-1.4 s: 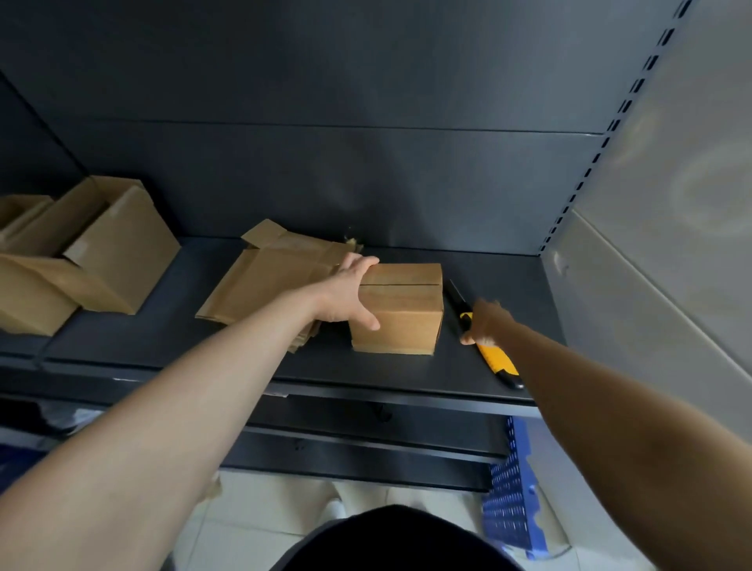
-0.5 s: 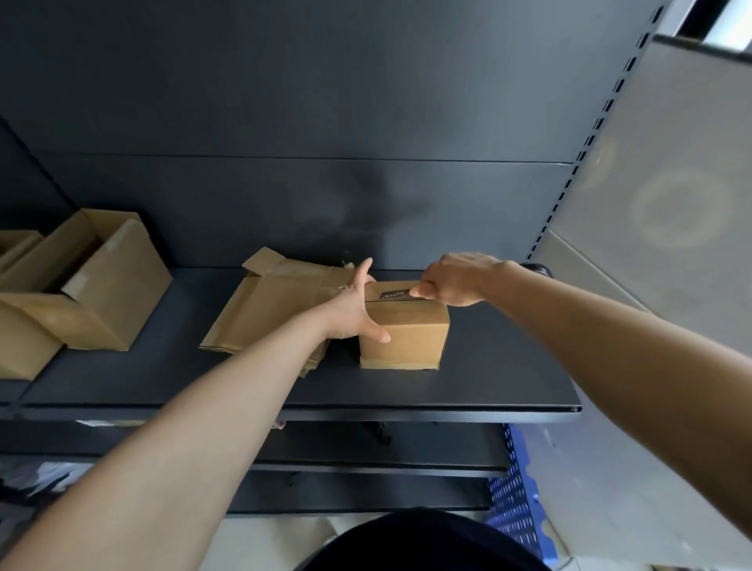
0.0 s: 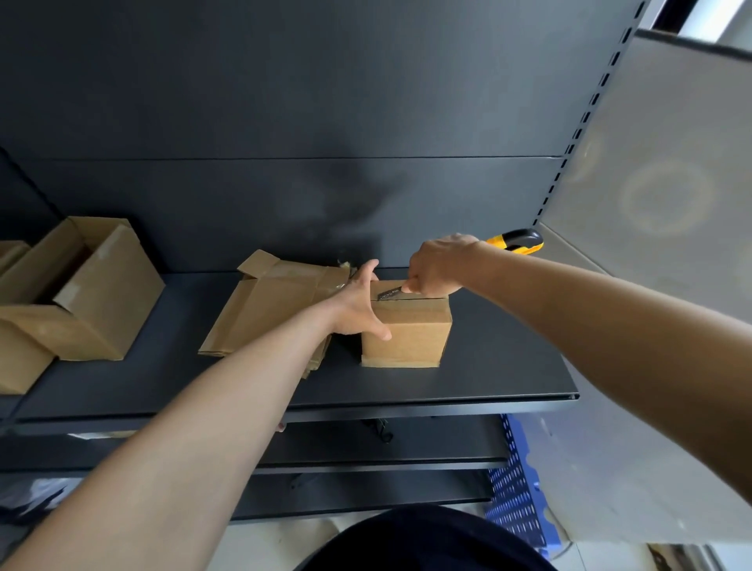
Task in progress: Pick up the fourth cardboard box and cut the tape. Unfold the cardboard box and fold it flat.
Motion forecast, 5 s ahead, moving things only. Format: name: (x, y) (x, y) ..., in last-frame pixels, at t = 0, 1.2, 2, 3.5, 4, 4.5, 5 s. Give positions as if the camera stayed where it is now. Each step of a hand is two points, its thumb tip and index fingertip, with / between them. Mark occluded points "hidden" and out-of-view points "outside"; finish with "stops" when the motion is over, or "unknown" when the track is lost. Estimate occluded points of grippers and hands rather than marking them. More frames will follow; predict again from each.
small cardboard box: (407, 325) (407, 324) (405, 329) (410, 341) (417, 343) (409, 345) (396, 335)
yellow and black utility knife: (470, 259) (503, 344) (526, 366) stops
left hand: (390, 335)/(375, 260) (385, 339)/(387, 276) (406, 297)/(360, 300) (379, 305)/(378, 277) (399, 298)/(375, 279) (403, 297)/(364, 293) (407, 334)/(385, 310)
right hand: (399, 280)/(417, 276) (469, 334)/(484, 327) (412, 307)/(405, 291) (410, 331)/(395, 281) (412, 324)/(411, 313) (411, 328)/(395, 295) (404, 318)/(401, 311)

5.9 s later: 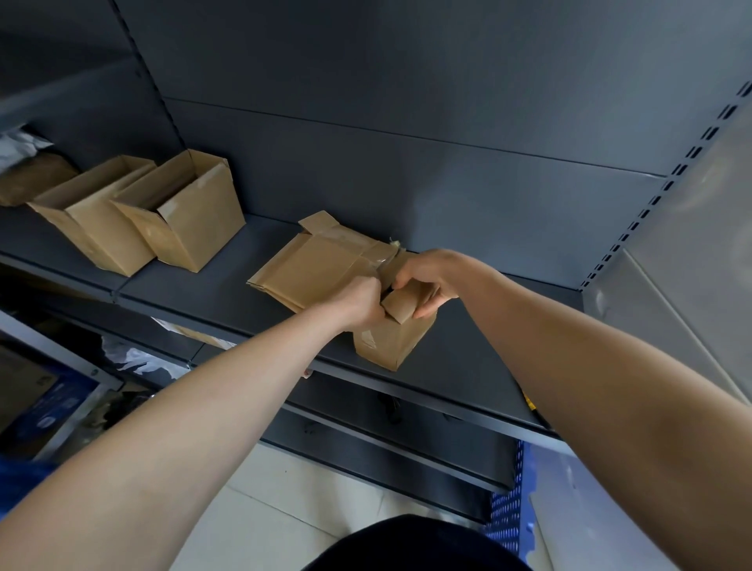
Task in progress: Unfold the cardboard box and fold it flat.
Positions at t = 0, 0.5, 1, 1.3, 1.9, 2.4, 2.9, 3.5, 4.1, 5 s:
strip of clear packing tape: hidden hidden (372, 333) (368, 334) (368, 332) (371, 313) (344, 177) (287, 334) (340, 354) (345, 346)
left hand: (379, 308)/(381, 303) (384, 326)/(363, 293) (368, 321)/(367, 327) (358, 325)/(356, 327) (380, 312)/(364, 309) (365, 265)/(354, 283) (323, 168)/(335, 176) (334, 251)/(335, 280) (329, 332)/(339, 339) (368, 318)/(352, 316)
right hand: (395, 293)/(406, 279) (397, 297)/(408, 281) (399, 297)/(412, 278) (396, 301)/(407, 285) (398, 300)/(406, 288) (395, 303)/(405, 297) (392, 307)/(407, 289) (390, 308)/(402, 287) (390, 308)/(405, 278) (394, 308)/(398, 292)

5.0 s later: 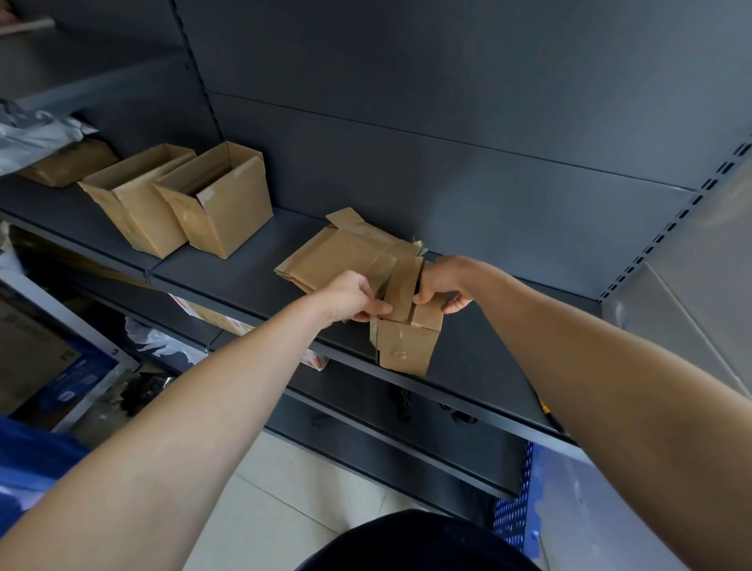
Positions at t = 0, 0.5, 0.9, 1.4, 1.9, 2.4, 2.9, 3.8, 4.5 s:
small cardboard box: (409, 319) (410, 319) (409, 321) (415, 322) (427, 317) (442, 312) (445, 310) (439, 305) (438, 302)
yellow and black utility knife: (544, 406) (544, 406) (544, 406) (544, 406) (544, 406) (544, 406) (544, 406) (545, 312) (552, 313)
left hand: (391, 309)/(376, 306) (389, 285)/(385, 286) (419, 283)/(396, 249) (422, 311)/(410, 306) (405, 285)/(422, 291) (441, 267)/(467, 267) (468, 269)/(450, 261) (465, 308)/(459, 283) (463, 308)/(462, 283)
right hand: (416, 303)/(420, 288) (416, 301)/(424, 284) (417, 301)/(421, 287) (422, 302)/(422, 289) (455, 289)/(458, 299) (490, 306)/(476, 303) (508, 320)/(518, 320) (506, 292)/(508, 310) (518, 297)/(534, 317)

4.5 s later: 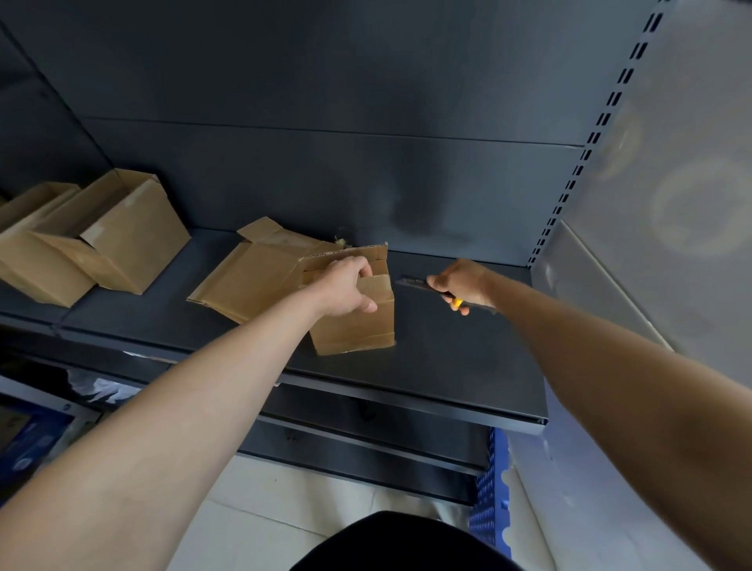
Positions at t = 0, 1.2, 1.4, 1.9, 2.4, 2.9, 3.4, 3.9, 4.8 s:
small cardboard box: (351, 304) (334, 309) (339, 306) (354, 294) (350, 281) (344, 282) (363, 315) (406, 347) (406, 279)
yellow and black utility knife: (454, 298) (463, 361) stops
stack of flattened cardboard: (259, 274) (259, 274) (259, 274) (259, 274) (257, 280) (261, 280) (270, 280) (272, 282) (295, 288)
strip of clear packing tape: hidden hidden hidden hidden hidden hidden hidden (315, 311) (332, 295)
left hand: (377, 305)/(373, 279) (353, 306)/(359, 291) (322, 257)/(312, 267) (304, 269)/(305, 269) (287, 267)/(297, 260) (280, 279)/(288, 268) (274, 269)/(309, 286) (288, 265)/(296, 286) (310, 309)/(317, 299)
right hand: (435, 282)/(451, 300) (341, 278)/(354, 283) (379, 276)/(376, 271) (384, 266)/(387, 259) (358, 222)/(386, 260) (382, 253)/(396, 293) (378, 319)/(407, 327) (423, 310)/(434, 322) (426, 287)/(418, 293)

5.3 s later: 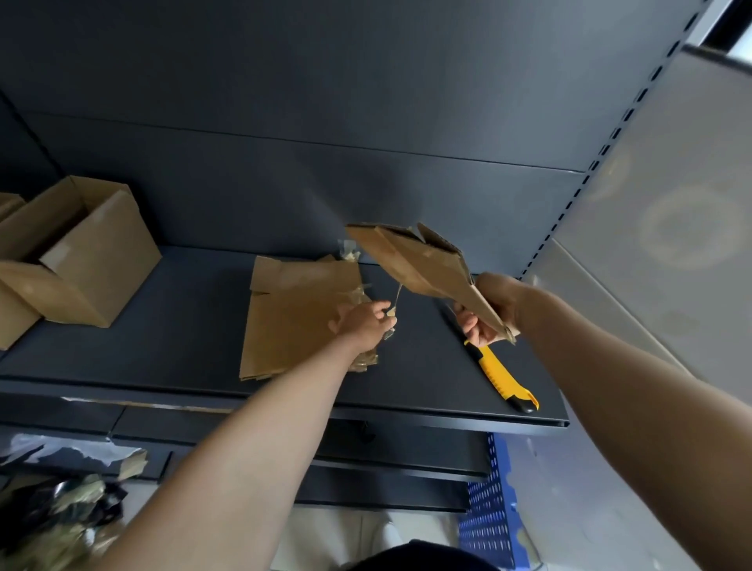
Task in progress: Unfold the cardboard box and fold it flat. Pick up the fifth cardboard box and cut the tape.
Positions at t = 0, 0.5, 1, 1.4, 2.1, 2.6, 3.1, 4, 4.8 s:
small cardboard box: (429, 271) (450, 290) (540, 362) (535, 323) (314, 295) (276, 300) (258, 281) stops
larger cardboard box: (80, 251) (80, 251) (80, 251) (80, 251) (80, 251) (80, 251) (80, 251) (90, 245) (417, 207)
stack of flattened cardboard: (303, 318) (288, 334) stops
strip of clear packing tape: (392, 312) (397, 311) (395, 301) (379, 306) (394, 307) (406, 308) stops
left hand: (396, 316)/(390, 301) (392, 312)/(381, 312) (374, 313)/(378, 314) (371, 300)/(374, 284) (282, 289)/(239, 307) (260, 281)/(228, 288) (226, 242)/(197, 238) outside (304, 226)/(302, 206)
right hand: (465, 302)/(462, 305) (481, 295)/(473, 306) (517, 289)/(532, 293) (528, 245)/(537, 258) (337, 276)/(351, 287) (292, 297)/(325, 308) (304, 243)/(321, 237) (145, 212)/(173, 232) (383, 212)/(440, 219)

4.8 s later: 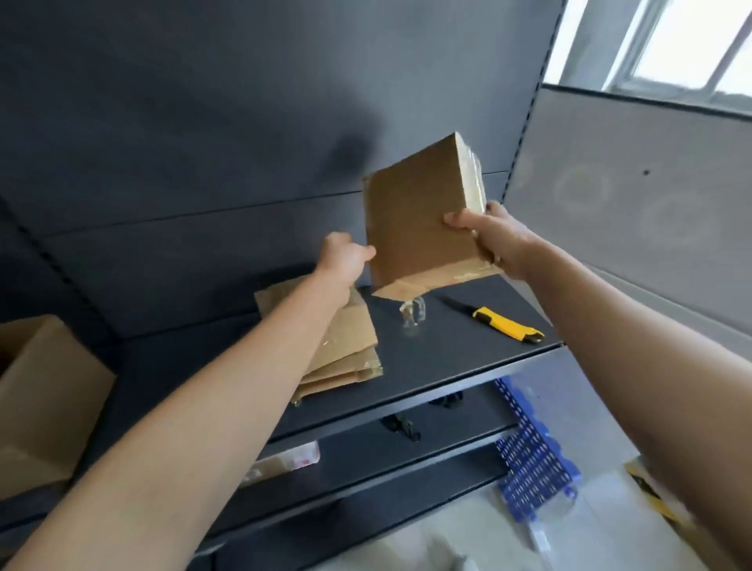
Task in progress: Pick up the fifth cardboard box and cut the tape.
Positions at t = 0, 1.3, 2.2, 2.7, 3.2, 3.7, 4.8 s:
yellow and black utility knife: (498, 321) (504, 326) (512, 254) (521, 228) (574, 227) (515, 313) (517, 292)
larger cardboard box: (428, 218) (407, 329) (423, 322) (420, 321) (404, 323) (402, 331) (417, 338)
left hand: (373, 248)/(356, 237) (442, 331)/(414, 272) (440, 323)/(412, 268) (438, 324)/(416, 271) (436, 327)/(410, 267) (446, 288)/(384, 278) (494, 293)/(426, 275)
right hand: (441, 216)/(462, 216) (492, 327)/(491, 318) (464, 264)/(469, 264) (468, 257)/(471, 249) (528, 239)/(538, 242) (498, 309)/(496, 308) (491, 279)/(486, 294)

